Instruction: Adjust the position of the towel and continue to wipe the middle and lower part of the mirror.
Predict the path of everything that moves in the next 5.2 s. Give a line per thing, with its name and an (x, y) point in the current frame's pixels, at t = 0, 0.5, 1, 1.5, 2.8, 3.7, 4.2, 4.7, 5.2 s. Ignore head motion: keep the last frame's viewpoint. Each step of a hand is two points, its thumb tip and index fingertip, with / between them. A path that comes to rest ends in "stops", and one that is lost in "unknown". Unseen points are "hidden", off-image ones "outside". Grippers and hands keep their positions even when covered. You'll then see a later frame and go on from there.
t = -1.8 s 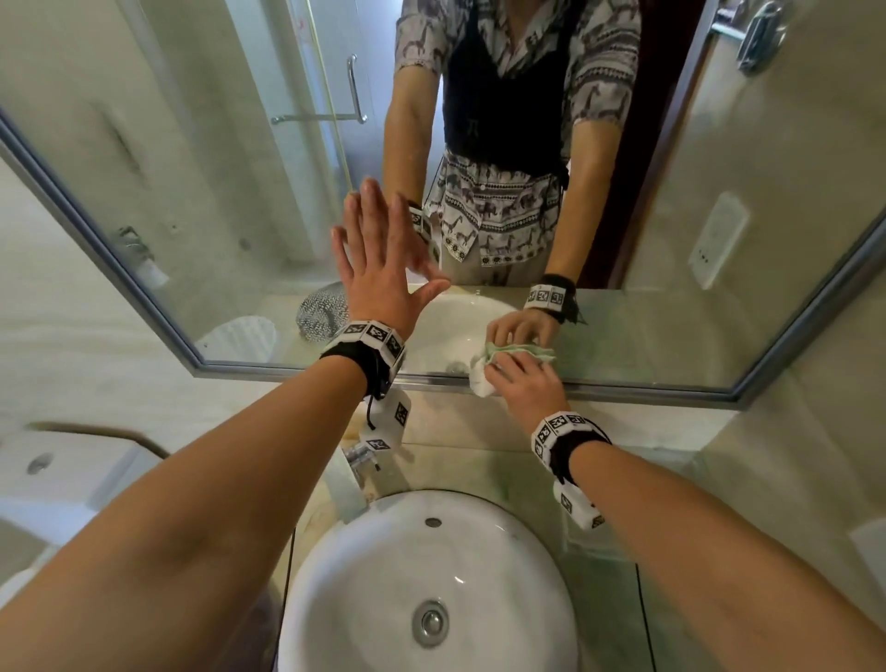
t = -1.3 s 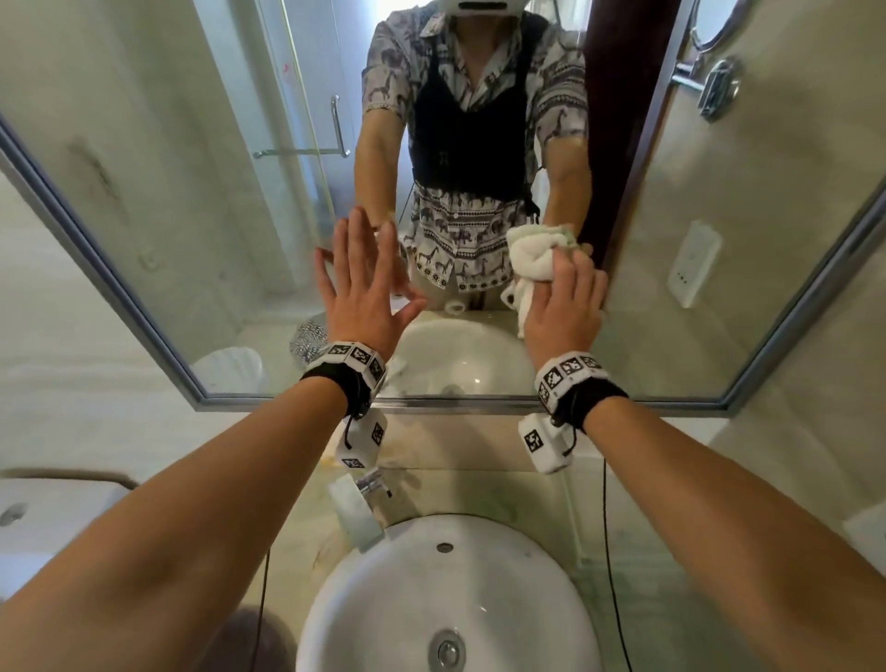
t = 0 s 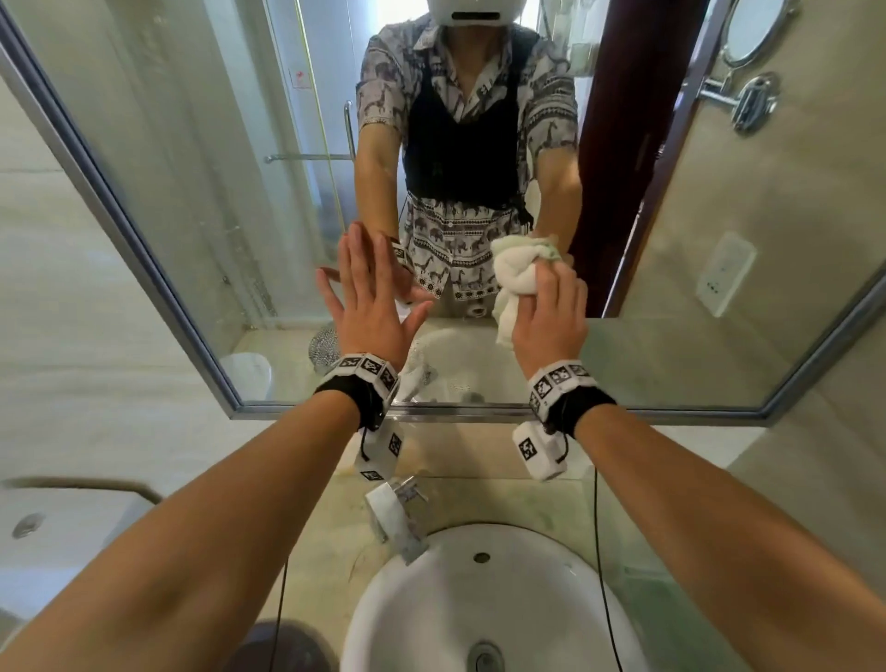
white and green cleaning towel: (521, 274) (463, 371) (458, 381) (457, 269) (398, 325) (364, 366) (362, 311) (379, 286) (345, 352)
left hand: (434, 296)/(372, 237) (434, 297)/(374, 242) (422, 301)/(373, 245) (362, 285)/(286, 241) (361, 289)/(294, 245) (309, 311)/(276, 257) (207, 345)/(190, 302) (216, 377)/(149, 293) (220, 377)/(166, 295)
right hand: (529, 291)/(538, 263) (477, 384)/(451, 364) (472, 402)/(455, 375) (471, 291)/(470, 259) (412, 341)/(399, 316) (375, 380)/(360, 354) (374, 331)/(370, 302) (387, 311)/(392, 275) (357, 375)/(343, 345)

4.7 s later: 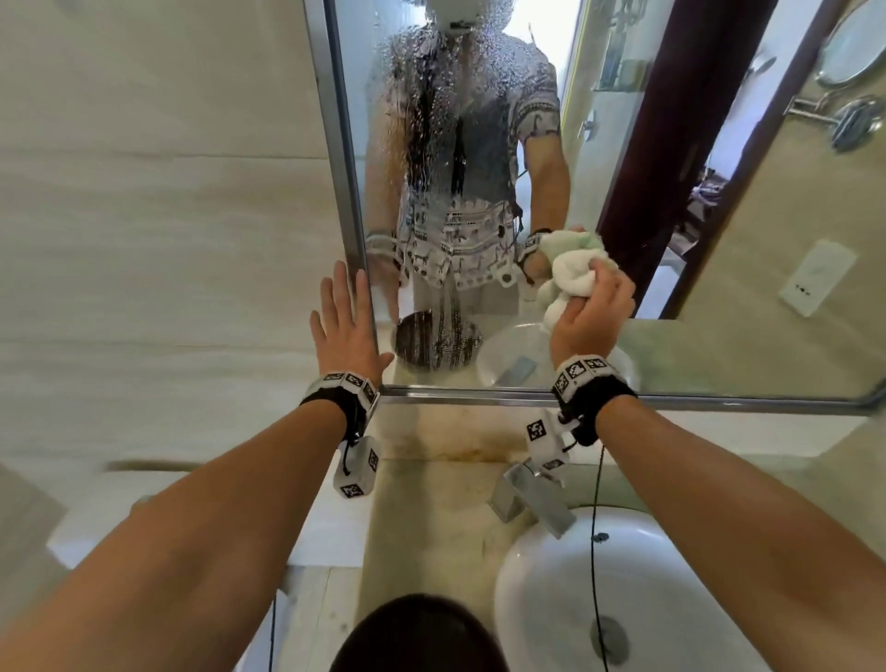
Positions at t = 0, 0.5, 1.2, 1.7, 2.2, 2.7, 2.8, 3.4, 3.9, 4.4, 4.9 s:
white and green cleaning towel: (574, 274) (506, 338) (499, 382) (552, 276) (461, 351) (462, 381) (456, 379) (487, 115) outside outside outside
left hand: (393, 358)/(354, 276) (381, 360)/(355, 280) (371, 353)/(352, 283) (374, 363)/(352, 290) (381, 365)/(354, 294) (369, 364)/(354, 293) (359, 370)/(356, 293) (344, 199)/(326, 127) outside outside outside
right hand: (580, 298)/(591, 265) (515, 360)/(507, 331) (517, 414)/(493, 396) (560, 288)/(564, 261) (476, 364)/(456, 345) (476, 404)/(452, 389) (467, 397)/(447, 378) (510, 134)/(498, 87) outside outside outside

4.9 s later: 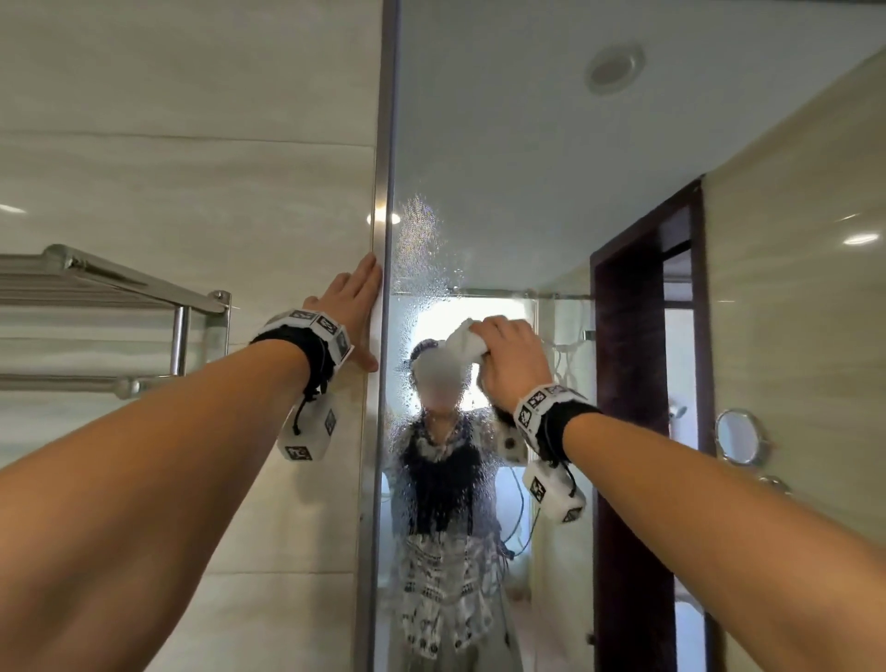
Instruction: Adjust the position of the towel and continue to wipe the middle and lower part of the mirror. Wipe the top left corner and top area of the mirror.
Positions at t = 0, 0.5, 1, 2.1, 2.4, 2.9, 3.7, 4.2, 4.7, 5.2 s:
white and green cleaning towel: (469, 345) (498, 233) (441, 277) (415, 178) (400, 230) (410, 304) (402, 367) (404, 410) (430, 416) (442, 445)
left hand: (374, 376)/(378, 267) (377, 374)/(380, 258) (379, 373)/(380, 258) (370, 363)/(373, 252) (371, 361)/(357, 251) (374, 389)/(374, 274) (370, 412)/(377, 321) (399, 365)/(380, 370) (443, 395)/(420, 411) (443, 398)/(436, 410)
right hand: (489, 359)/(472, 327) (511, 230)/(508, 206) (457, 280)/(445, 257) (433, 186)/(425, 160) (414, 237)/(404, 217) (417, 294)/(407, 285) (415, 372)/(397, 359) (404, 376)/(418, 376) (410, 357)/(408, 376) (456, 388)/(442, 378)

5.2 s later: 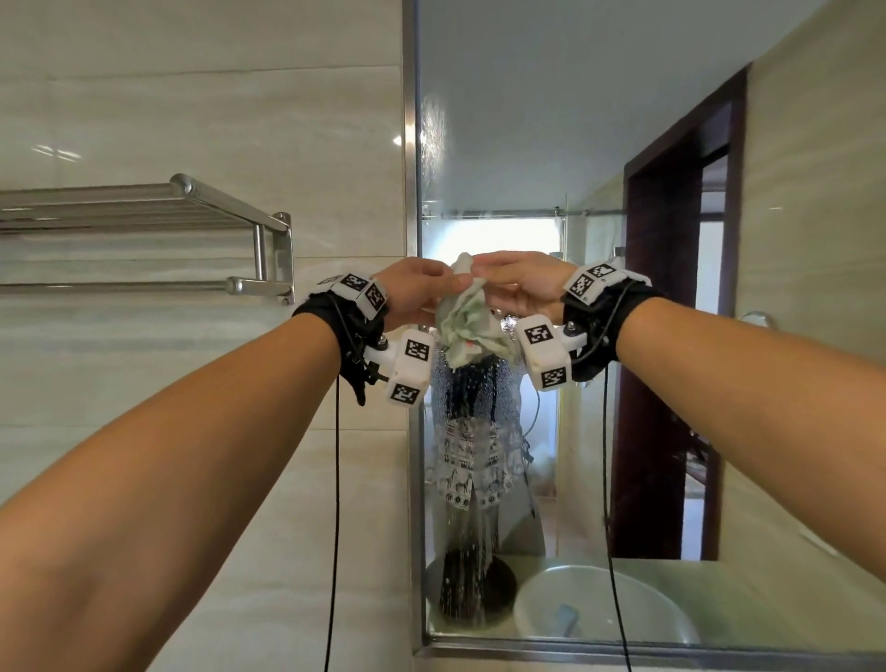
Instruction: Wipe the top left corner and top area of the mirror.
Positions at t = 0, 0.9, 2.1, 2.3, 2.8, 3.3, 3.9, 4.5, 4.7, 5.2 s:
white and green cleaning towel: (469, 319) (478, 335) (498, 297) (490, 288) (488, 184) (447, 92) (428, 263) (568, 210) (570, 202) (516, 321)
left hand: (470, 282)/(465, 295) (439, 300)/(413, 304) (478, 288)/(480, 296) (461, 268)/(476, 276) (428, 210)/(410, 187) (425, 265)/(411, 167) (421, 294)/(397, 198) (421, 355)/(410, 260) (415, 355)/(409, 261) (415, 353)/(404, 267)
right hand: (479, 274)/(469, 268) (489, 302)/(486, 298) (493, 279)/(494, 268) (488, 292)/(495, 277) (497, 192)/(497, 161) (443, 109)/(454, 81) (441, 293)/(429, 259) (578, 231)/(581, 185) (559, 218)/(578, 184) (528, 351)/(518, 312)

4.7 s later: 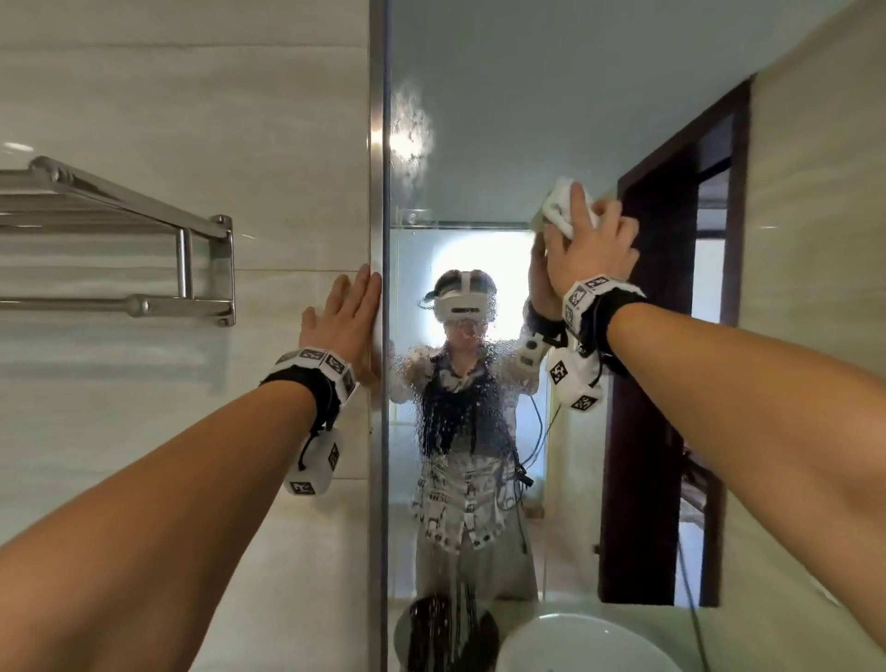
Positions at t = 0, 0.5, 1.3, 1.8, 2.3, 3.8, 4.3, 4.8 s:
white and green cleaning towel: (566, 212) (501, 352) (477, 267) (445, 396) (533, 316) (483, 440) (414, 236) (398, 374)
left hand: (378, 391)/(372, 277) (378, 388)/(365, 285) (382, 429)/(375, 319) (388, 442)/(371, 333) (377, 442)/(375, 335) (391, 465)/(371, 358) (381, 430)/(365, 321) (380, 432)/(366, 339)
right hand: (553, 231)/(575, 190) (515, 387)/(502, 341) (472, 285)/(485, 244) (456, 412)/(440, 375) (527, 341)/(535, 300) (504, 464)/(479, 429) (419, 250)/(417, 212) (415, 406)/(398, 360)

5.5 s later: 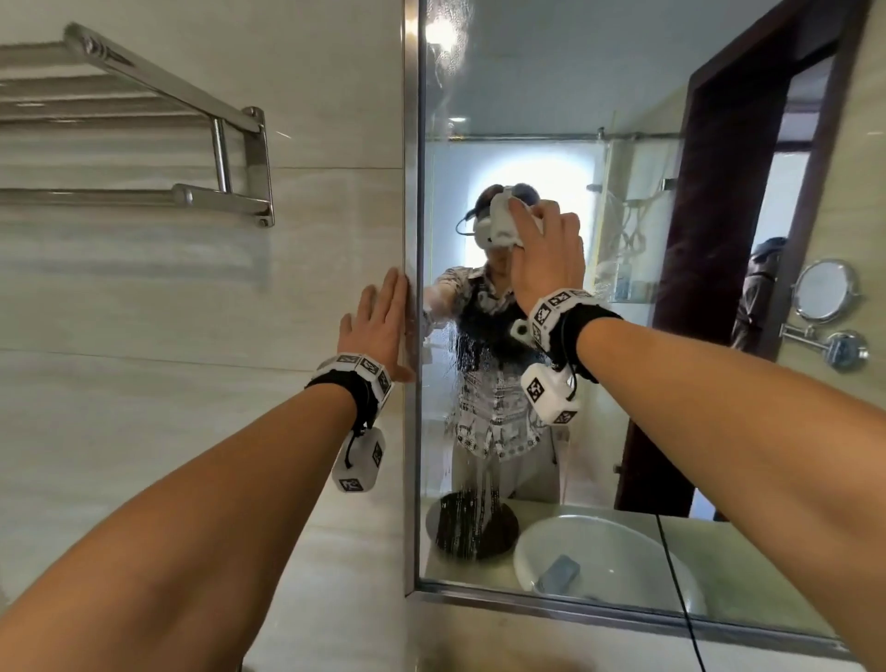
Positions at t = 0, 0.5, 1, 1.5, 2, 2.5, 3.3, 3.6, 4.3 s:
white and green cleaning towel: (514, 222) (437, 325) (482, 352) (559, 304) (513, 440) (498, 320) (470, 341) (437, 316) (441, 462)
left hand: (415, 384)/(399, 278) (413, 380)/(401, 290) (421, 399)/(394, 314) (417, 408)/(400, 314) (420, 430)/(402, 350) (424, 447)/(402, 357) (415, 448)/(397, 360) (413, 450)/(397, 362) (413, 458)/(401, 386)
right hand: (524, 252)/(514, 206) (448, 352)/(431, 308) (500, 380)/(477, 341) (559, 333)/(563, 288) (530, 464)/(506, 431) (507, 348)/(507, 306) (477, 360)/(469, 325) (445, 336)/(439, 298) (460, 484)/(432, 447)

